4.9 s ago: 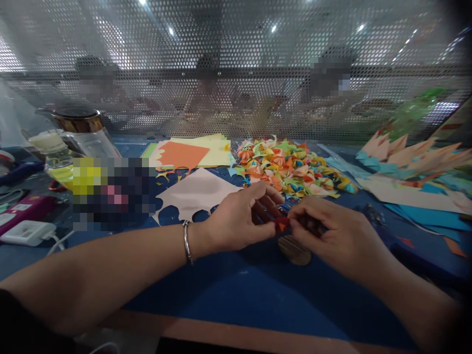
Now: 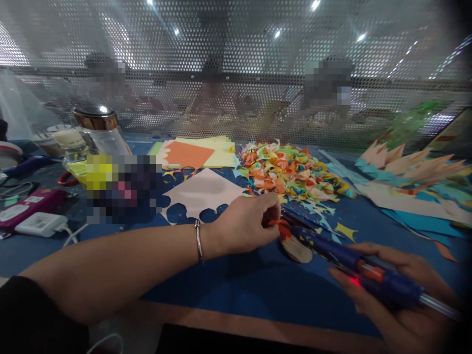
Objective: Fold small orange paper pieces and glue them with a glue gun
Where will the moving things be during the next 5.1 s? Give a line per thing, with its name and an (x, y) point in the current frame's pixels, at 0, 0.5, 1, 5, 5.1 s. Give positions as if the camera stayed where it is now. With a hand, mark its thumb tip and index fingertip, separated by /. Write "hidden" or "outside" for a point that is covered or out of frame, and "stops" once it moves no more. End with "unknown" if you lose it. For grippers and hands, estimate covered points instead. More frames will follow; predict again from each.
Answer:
small folded orange paper piece: (282, 229) (283, 231) (283, 231) (282, 215) (281, 214)
left hand: (274, 230)/(273, 224) (274, 231)/(273, 224) (274, 232)/(274, 226) (274, 216)/(271, 218) (273, 217)/(271, 218)

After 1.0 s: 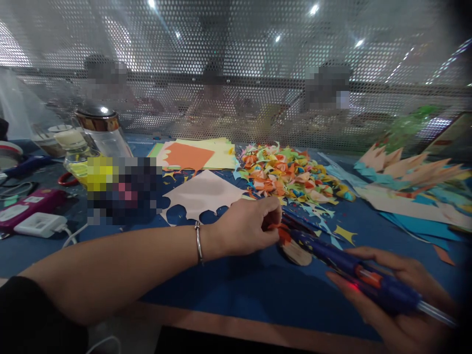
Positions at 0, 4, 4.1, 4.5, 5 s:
small folded orange paper piece: (283, 233) (282, 217) stops
dark blue glue gun: (364, 276) hidden hidden (398, 258) (398, 258)
left hand: (274, 234)/(273, 228) (274, 218)/(271, 220) (273, 219)/(271, 220) (279, 209)/(274, 217) (281, 218)/(276, 207)

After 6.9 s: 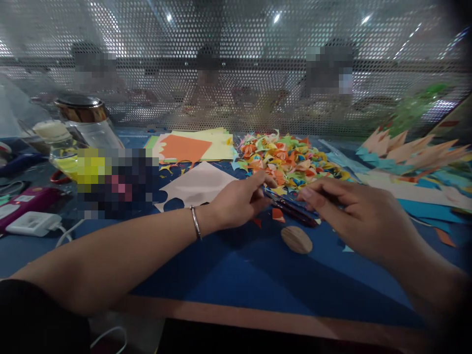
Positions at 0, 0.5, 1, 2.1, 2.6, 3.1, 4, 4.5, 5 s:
pale pink paper sheet with round cutouts: (198, 186) (198, 186) (198, 186) (198, 186) (198, 186) (198, 186) (177, 182) stops
small pale yellow paper scrap: hidden hidden hidden hidden (251, 192) (251, 192) (251, 192) (248, 194) (246, 168)
left hand: (268, 199)/(272, 188) (255, 184)/(262, 185) (262, 180)/(255, 189) (273, 199)/(275, 186) (254, 196)/(263, 197) (252, 188)/(258, 188) (219, 184)/(235, 181) (237, 194)/(236, 190) (237, 176)/(241, 166)

